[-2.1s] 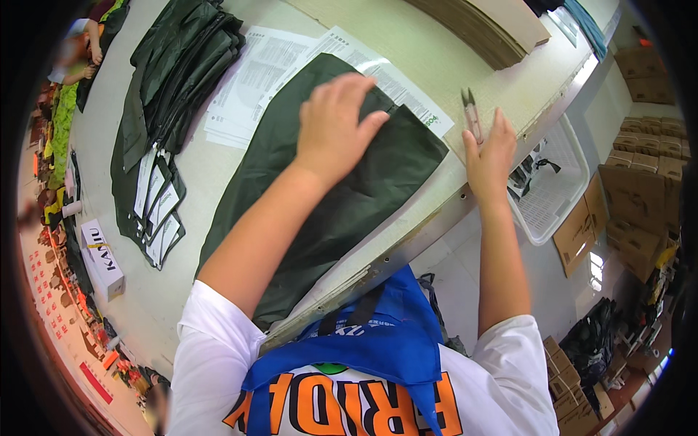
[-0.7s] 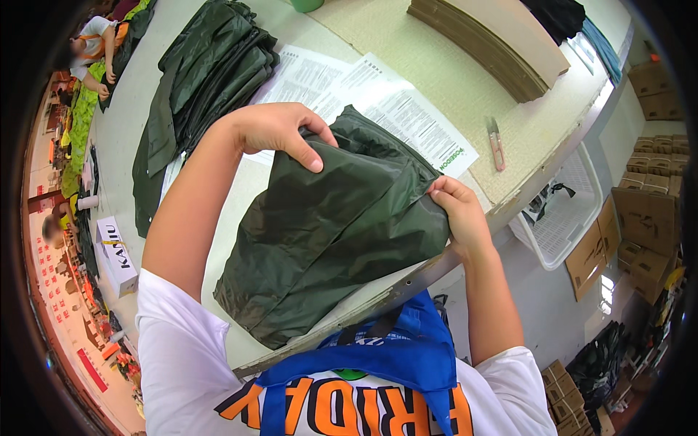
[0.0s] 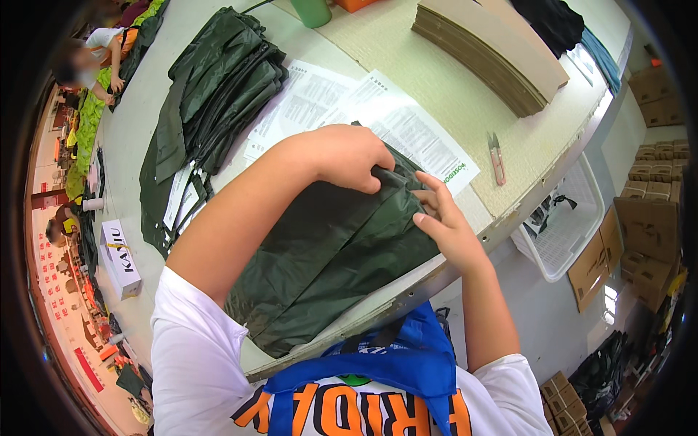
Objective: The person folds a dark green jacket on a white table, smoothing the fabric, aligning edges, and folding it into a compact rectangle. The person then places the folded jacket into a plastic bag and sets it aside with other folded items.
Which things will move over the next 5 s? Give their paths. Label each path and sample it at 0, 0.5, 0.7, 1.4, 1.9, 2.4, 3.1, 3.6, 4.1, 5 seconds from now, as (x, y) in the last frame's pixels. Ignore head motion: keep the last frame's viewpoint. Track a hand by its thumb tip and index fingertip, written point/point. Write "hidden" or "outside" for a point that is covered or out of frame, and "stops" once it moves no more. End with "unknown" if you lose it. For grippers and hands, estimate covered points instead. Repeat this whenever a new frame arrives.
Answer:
dark green jacket: (333, 251) (339, 253) (345, 246) (341, 255) (317, 251) (308, 265) (309, 256) (310, 261) (303, 264) (362, 204)
left hand: (366, 184)/(380, 172) (366, 189)/(387, 193) (379, 181)/(398, 183) (378, 171)/(398, 151) (285, 363)/(253, 347) (281, 350)/(271, 332) (266, 301)/(243, 286) (270, 298)/(245, 285) (243, 328)/(237, 316) (344, 258)/(303, 240)
right hand: (417, 222)/(413, 179) (419, 207)/(416, 203) (404, 190)/(409, 192) (406, 200)/(408, 187) (393, 150)/(413, 143) (396, 131)/(414, 139) (340, 111)/(355, 103) (378, 150)/(371, 119) (290, 253)/(292, 204) (492, 230)/(485, 230)

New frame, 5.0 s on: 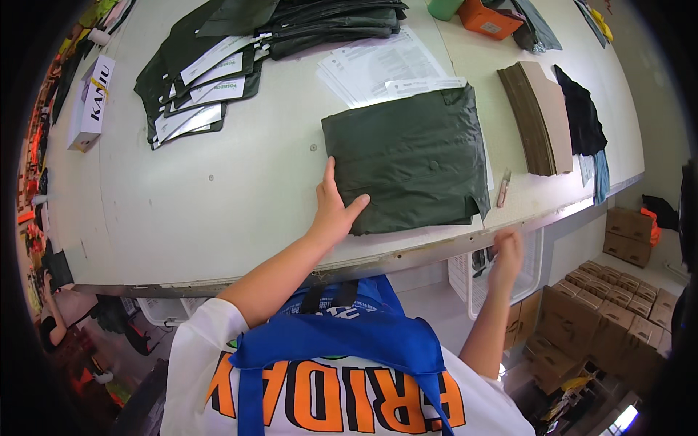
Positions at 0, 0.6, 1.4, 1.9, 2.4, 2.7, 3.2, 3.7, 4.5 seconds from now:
dark green jacket: (406, 160) (345, 146) (314, 185) (273, 204) (287, 200) (271, 278) (296, 238) (304, 223) (279, 202)
dark green plastic bag with white label: (202, 44) (202, 44) (202, 44) (202, 44) (202, 44) (202, 44) (205, 41) (198, 47) (199, 214)
left hand: (365, 196)/(328, 162) (310, 202)/(325, 185) (288, 225)/(294, 209) (318, 230)/(323, 220) (277, 258)/(285, 238) (233, 252)/(237, 246) (200, 64)/(183, 77) (178, 84)/(167, 80) (210, 266)/(206, 256)
right hand: (490, 231)/(484, 230) (351, 221)/(348, 214) (372, 194)/(367, 183) (320, 266)/(313, 196) (336, 244)/(329, 190) (321, 297)/(303, 236) (343, 277)/(347, 240) (342, 266)/(351, 232) (310, 244)/(314, 215)

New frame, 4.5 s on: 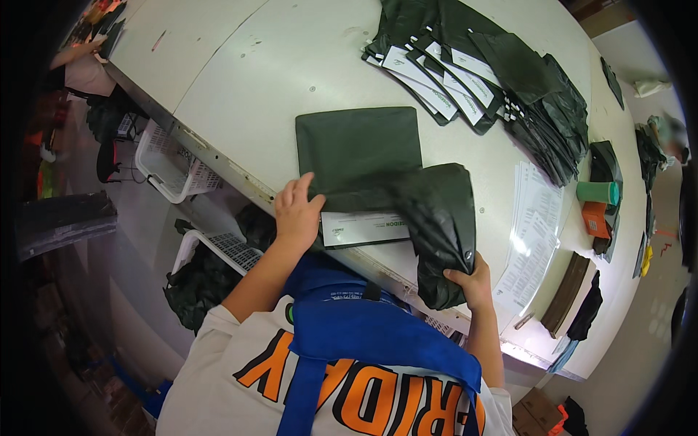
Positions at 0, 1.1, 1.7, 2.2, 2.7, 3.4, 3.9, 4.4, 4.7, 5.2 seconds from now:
dark green jacket: (442, 223) (395, 241) (418, 244) (394, 230) (379, 232) (399, 231) (390, 233) (385, 260) (362, 242) (401, 205)
dark green plastic bag with white label: (358, 158) (339, 156) (444, 162) (410, 164) (405, 159) (409, 160) (400, 160) (406, 190) (411, 188) (432, 255)
left hand: (320, 206)/(325, 194) (414, 196)/(412, 186) (375, 228)/(380, 184) (368, 227)/(381, 206) (385, 216)/(374, 175) (363, 225)/(372, 187) (376, 224)/(364, 183) (371, 261)/(370, 209) (348, 229)/(372, 191) (389, 214)/(375, 184)
right hand: (448, 273)/(455, 254) (403, 260)/(421, 232) (444, 224)/(448, 212) (431, 206)/(443, 201) (408, 203)/(410, 199) (405, 184)/(417, 161) (377, 180)/(387, 150) (402, 213)/(420, 189) (382, 234)/(397, 213) (427, 203)/(449, 187)

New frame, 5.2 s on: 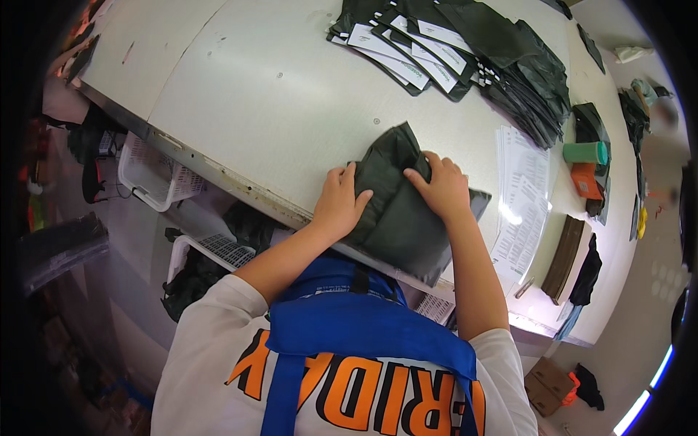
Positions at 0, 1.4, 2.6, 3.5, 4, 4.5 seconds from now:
dark green jacket: (382, 180) (387, 215) (410, 215) (409, 216) (409, 215) (406, 220)
dark green plastic bag with white label: (420, 229) (423, 240) (436, 249) (435, 252) (435, 253) (431, 257)
left hand: (370, 191)/(352, 162) (377, 207)/(379, 209) (400, 204)/(398, 195) (393, 194)/(390, 185) (393, 190)/(390, 183) (397, 189)/(397, 185)
right hand: (408, 175)/(430, 157) (409, 184)/(396, 180) (432, 186)/(430, 166) (430, 192)/(433, 176) stops

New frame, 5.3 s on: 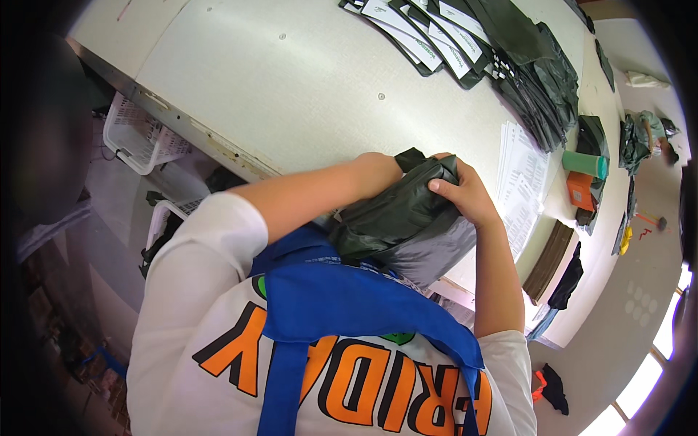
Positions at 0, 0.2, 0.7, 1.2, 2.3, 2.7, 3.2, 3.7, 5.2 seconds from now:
dark green jacket: (398, 213) (398, 210) (381, 214) (380, 219) (376, 197) (392, 174) (400, 160) (407, 152) hidden
dark green plastic bag with white label: (428, 249) (427, 247) (413, 247) (406, 242) (410, 226) (429, 194) (430, 183) (430, 178) (439, 186)
left hand: (388, 192)/(388, 183) (384, 182)/(388, 178) (389, 151)/(387, 149) (395, 162)/(395, 156) (334, 177)/(335, 172) (355, 175)/(356, 177) (365, 174)/(362, 174) (369, 181)/(363, 170) (403, 156)/(403, 152)
right hand: (428, 182)/(428, 163) (432, 179)/(432, 166) (404, 179)/(408, 165) (412, 165)/(416, 158) (410, 166)/(424, 155) (360, 223)/(360, 192) (370, 206)/(372, 183) (375, 198)/(377, 173) (371, 214)/(374, 207)

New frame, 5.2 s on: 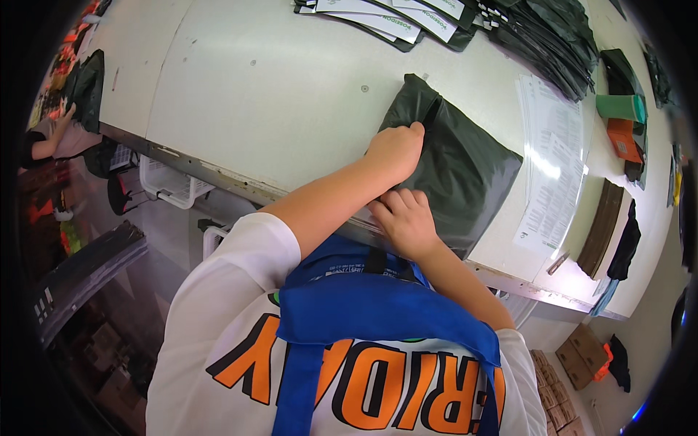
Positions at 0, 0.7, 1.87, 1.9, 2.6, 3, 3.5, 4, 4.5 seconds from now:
dark green plastic bag with white label: (453, 169) (451, 164) (412, 196) (415, 195) (407, 205) (403, 206) (416, 212) (424, 193) (422, 204)
left hand: (407, 145)/(407, 140) (397, 157)/(394, 149) (358, 221)/(349, 210) (363, 205)/(351, 191) (389, 143)/(403, 139) (408, 153)/(411, 140) (419, 172)/(399, 151) (399, 146)/(377, 142) (401, 150)/(377, 140)
right hand: (382, 214)/(382, 207) (395, 187)/(399, 184) (406, 133)/(414, 119) (406, 135)/(413, 121) (417, 154)/(424, 139) (416, 150)/(426, 130) (419, 167)/(436, 155) (378, 243)/(382, 231) (370, 246)/(373, 235)

